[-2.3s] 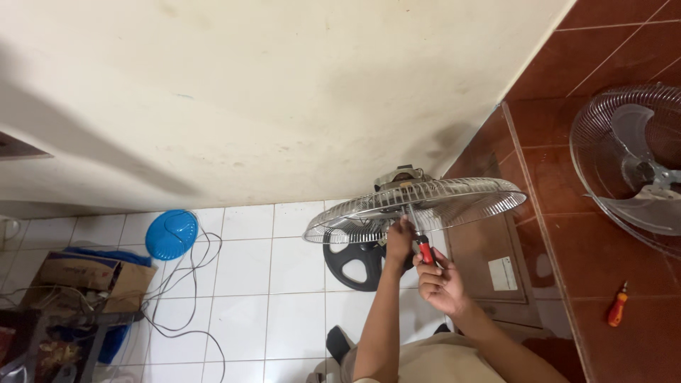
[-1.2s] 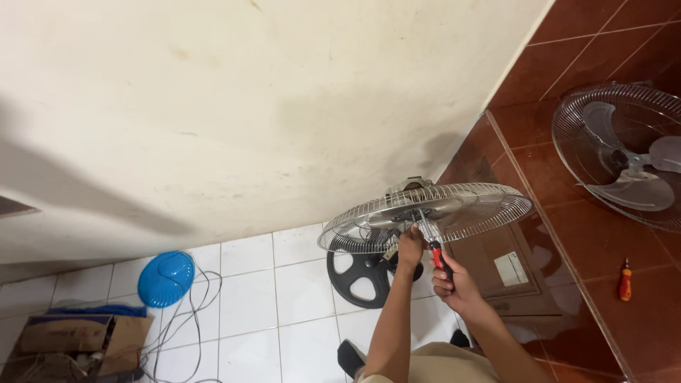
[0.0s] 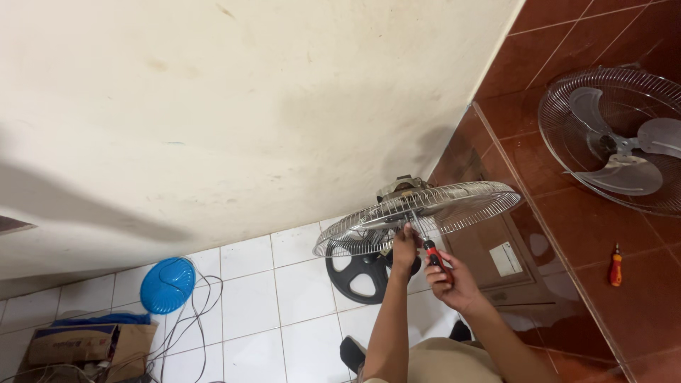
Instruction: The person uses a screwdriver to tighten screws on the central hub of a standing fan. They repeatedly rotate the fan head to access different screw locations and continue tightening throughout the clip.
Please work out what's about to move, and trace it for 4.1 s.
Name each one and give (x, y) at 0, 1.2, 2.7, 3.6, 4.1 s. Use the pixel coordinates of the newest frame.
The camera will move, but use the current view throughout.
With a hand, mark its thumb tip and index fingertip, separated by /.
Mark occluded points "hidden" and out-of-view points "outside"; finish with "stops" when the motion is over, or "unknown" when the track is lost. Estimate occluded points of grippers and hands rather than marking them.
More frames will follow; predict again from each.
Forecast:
left hand: (408, 223)/(418, 237) (408, 223)/(417, 236) (408, 227)/(409, 230) (424, 228)/(422, 231) (421, 226)/(422, 227)
right hand: (441, 252)/(431, 261) (447, 252)/(424, 258) (427, 253)/(430, 254) (441, 249)/(431, 256) (439, 251)/(425, 258)

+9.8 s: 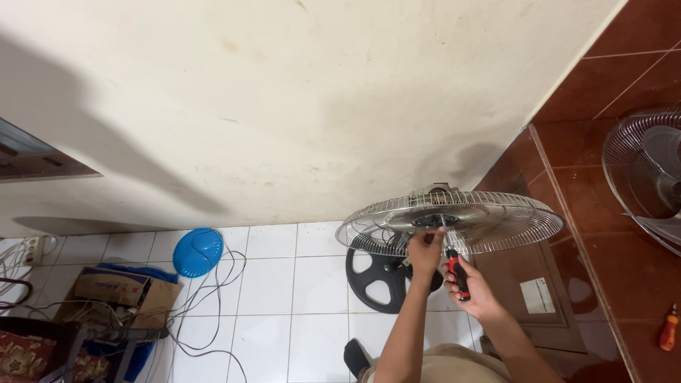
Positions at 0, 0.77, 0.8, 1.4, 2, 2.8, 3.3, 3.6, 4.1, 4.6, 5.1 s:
left hand: (442, 229)/(439, 235) (448, 233)/(450, 238) (447, 233)/(450, 239) (449, 230)/(444, 236) (442, 226)/(449, 231) (441, 227)/(445, 231) (444, 224)/(448, 230) (444, 224)/(443, 231) (441, 225)/(445, 233) (441, 217)/(439, 218) (438, 212)/(438, 213)

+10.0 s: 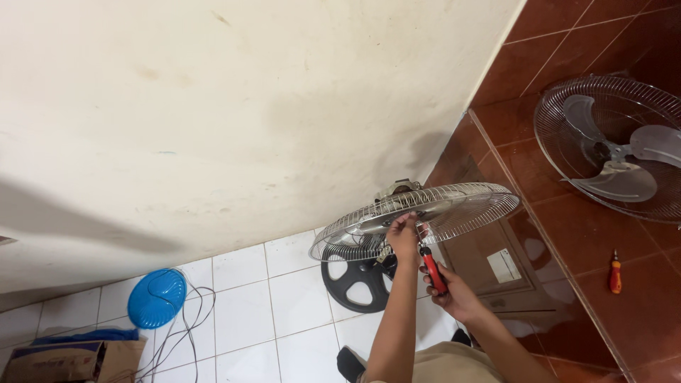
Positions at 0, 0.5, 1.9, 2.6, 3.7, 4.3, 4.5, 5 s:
red and black screwdriver: (430, 265) (431, 266) (437, 262) (436, 262) (442, 262) stops
right hand: (440, 264)/(424, 270) (440, 263)/(425, 270) (445, 260)/(437, 264) (443, 263)/(440, 265) (449, 266)/(448, 266) stops

